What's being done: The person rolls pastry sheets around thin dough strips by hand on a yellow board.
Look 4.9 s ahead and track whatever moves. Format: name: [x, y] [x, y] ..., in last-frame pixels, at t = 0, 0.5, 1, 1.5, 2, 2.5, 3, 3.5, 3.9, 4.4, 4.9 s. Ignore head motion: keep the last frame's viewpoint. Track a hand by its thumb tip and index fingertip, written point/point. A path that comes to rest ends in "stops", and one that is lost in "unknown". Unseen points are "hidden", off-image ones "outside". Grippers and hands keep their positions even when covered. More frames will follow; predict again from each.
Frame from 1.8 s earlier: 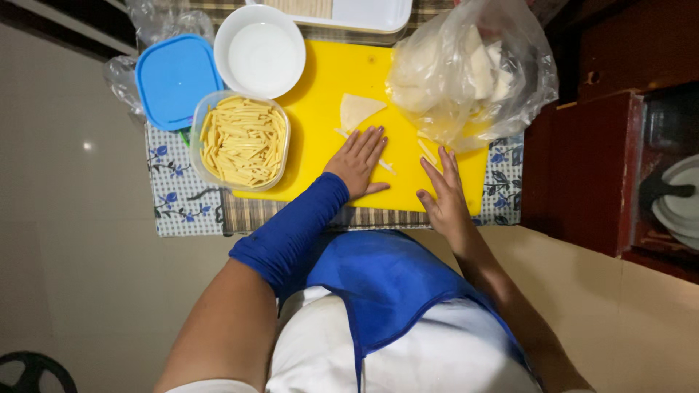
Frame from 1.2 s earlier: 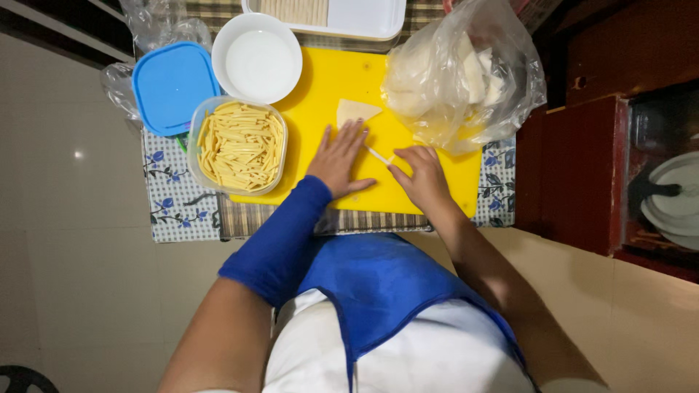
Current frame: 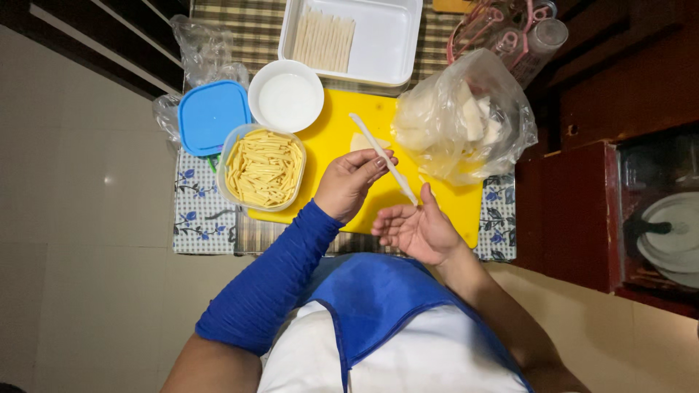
thin rolled pastry stick: [384, 157] [378, 163] [378, 164] [377, 163] [357, 147] [370, 28] [350, 29] [346, 38] [351, 40] stops
fan-shaped pastry sheet: [365, 143] [365, 143] [365, 143] [365, 143] [365, 143] [365, 143] [365, 143] [365, 143] [365, 143] [362, 150] [372, 177]
left hand: [378, 164]/[386, 156] [375, 170]/[380, 162] [377, 172]/[378, 166] [377, 170]/[376, 165] [363, 164]/[337, 130] [270, 208]/[252, 178] [246, 202]/[230, 177] [249, 200]/[236, 176] [264, 202]/[253, 179] [329, 194]/[326, 180] [351, 180]/[355, 183]
right hand: [428, 186]/[385, 214] [410, 202]/[399, 193] [405, 199]/[401, 188] [401, 172]/[397, 161] [366, 147]/[362, 148] [371, 19]/[374, 28] [351, 31]/[355, 41] [346, 39]/[352, 31] [377, 97]/[377, 89] [369, 156]/[373, 155] [421, 159]/[378, 165]

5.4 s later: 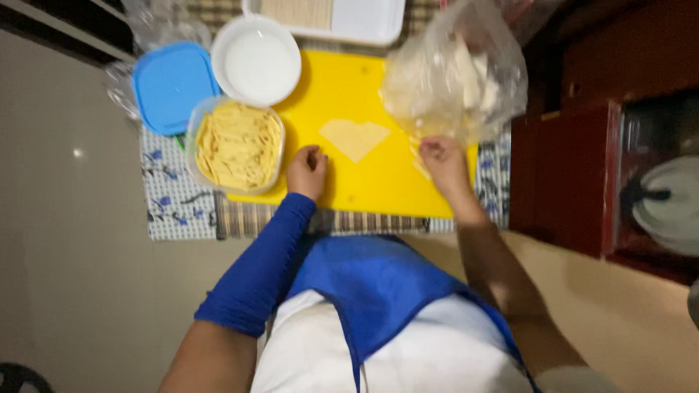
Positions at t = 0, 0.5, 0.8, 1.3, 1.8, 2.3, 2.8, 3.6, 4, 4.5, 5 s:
thin yellow dough strip: hidden [421, 160] [419, 160] [422, 148] [426, 161] [427, 164] [431, 164] [352, 157] [343, 159] stops
left hand: [323, 159]/[317, 153] [324, 172]/[323, 168] [325, 173]/[323, 168] [325, 173]/[324, 168] [325, 175]/[324, 170] [324, 173]/[322, 168] [322, 173]/[321, 168] [320, 171]/[320, 166] [338, 170]/[339, 159] stops
right hand: [419, 152]/[421, 144] [423, 177]/[430, 163] [418, 173]/[424, 162] [421, 155]/[429, 146] [424, 166]/[426, 162] [420, 167]/[427, 153] [427, 163]/[429, 159] [365, 156]/[365, 150] [348, 166]/[350, 157] stops

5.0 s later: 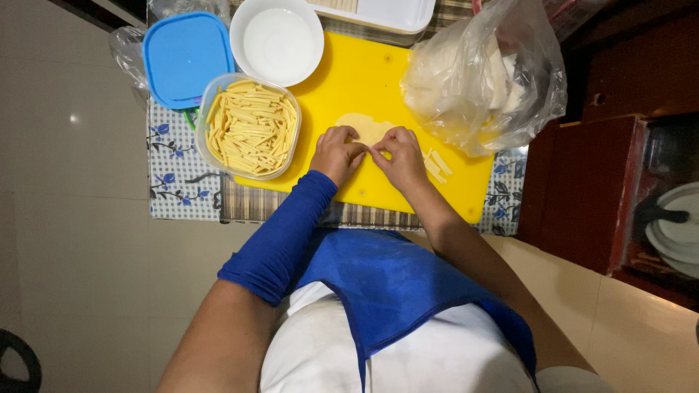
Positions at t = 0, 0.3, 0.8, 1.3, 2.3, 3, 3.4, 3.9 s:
left hand: [361, 157]/[364, 150] [362, 156]/[363, 149] [364, 154]/[364, 150] [365, 151]/[364, 147] [360, 183]/[363, 158] [380, 186]/[370, 144] [386, 178]/[377, 132] [387, 176]/[374, 123]
right hand: [373, 152]/[377, 148] [374, 157]/[377, 145] [372, 157]/[374, 150] [374, 156]/[377, 148] [377, 160]/[380, 147] [398, 156]/[401, 141] [392, 153]/[394, 143] [378, 145]/[381, 138]

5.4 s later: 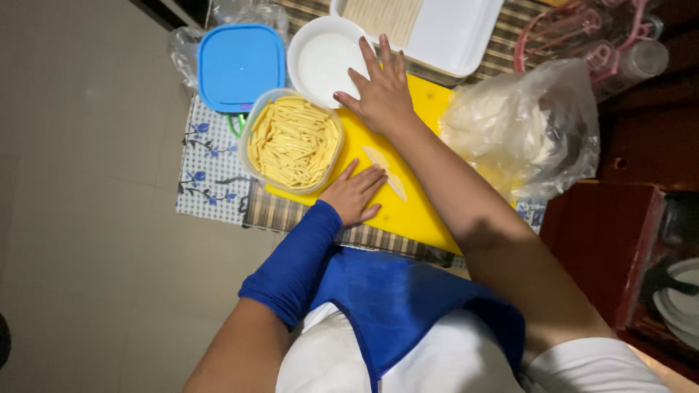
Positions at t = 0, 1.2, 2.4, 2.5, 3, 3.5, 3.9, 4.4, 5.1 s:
fan-shaped pastry sheet: [384, 172] [387, 173] [405, 154] [408, 151] [421, 143] [423, 147] [444, 175] [442, 188] [450, 193]
left hand: [377, 207]/[383, 176] [379, 207]/[385, 178] [418, 191]/[425, 144] [424, 185]/[430, 137] [439, 176]/[446, 117] [412, 139]/[414, 135] [420, 172]/[423, 167] [427, 189]/[429, 187] [445, 196]/[443, 189]
right hand: [337, 97]/[351, 73] [405, 234]/[406, 199] [440, 221]/[449, 197] [444, 224]/[453, 200] [458, 225]/[468, 205] [456, 218]/[465, 200] [457, 201]/[467, 162] [454, 198]/[446, 184] [459, 203]/[459, 191]

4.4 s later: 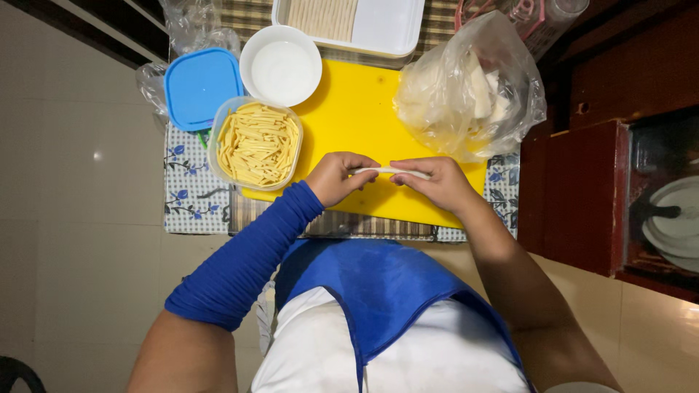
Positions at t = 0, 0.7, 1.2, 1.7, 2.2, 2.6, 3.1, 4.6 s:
fan-shaped pastry sheet: [389, 170] [393, 172] [392, 173] [390, 133] [346, 103] [354, 112] [353, 118] [357, 8]
left hand: [372, 174]/[376, 171] [387, 176]/[387, 171] [386, 178]/[388, 170] [351, 155]/[340, 127] [337, 111]/[347, 96] [351, 117]/[360, 110] [354, 122]/[358, 110] [352, 160]/[341, 133]
right hand: [402, 178]/[393, 166] [403, 180]/[400, 169] [400, 178]/[396, 167] [402, 142]/[400, 134] [369, 113]/[357, 113] [367, 133]/[360, 118] [364, 134]/[355, 121] [356, 8]/[358, 13]

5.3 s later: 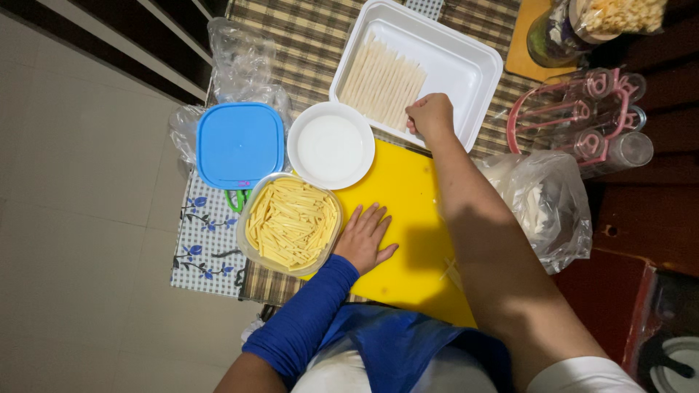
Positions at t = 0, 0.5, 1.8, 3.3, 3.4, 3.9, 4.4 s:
fan-shaped pastry sheet: [416, 100] [415, 99] [422, 115] stops
pale translucent pastry sheet: hidden hidden [538, 214] [434, 288] [433, 291] [384, 264] [399, 219]
pale translucent pastry sheet: hidden hidden [534, 209] [434, 275] [433, 279] [437, 242] [454, 273]
left hand: [395, 246]/[387, 217] [395, 246]/[388, 217] [403, 242]/[399, 215] [425, 272]/[440, 255] [424, 273]/[437, 258] [370, 250]/[380, 245] [436, 265]/[447, 238]
right hand: [408, 109]/[412, 111] [414, 109]/[420, 84] [548, 222]/[551, 216] [424, 297]/[431, 287] [426, 293]/[429, 287] [454, 234]/[461, 224] [472, 265]/[466, 253]

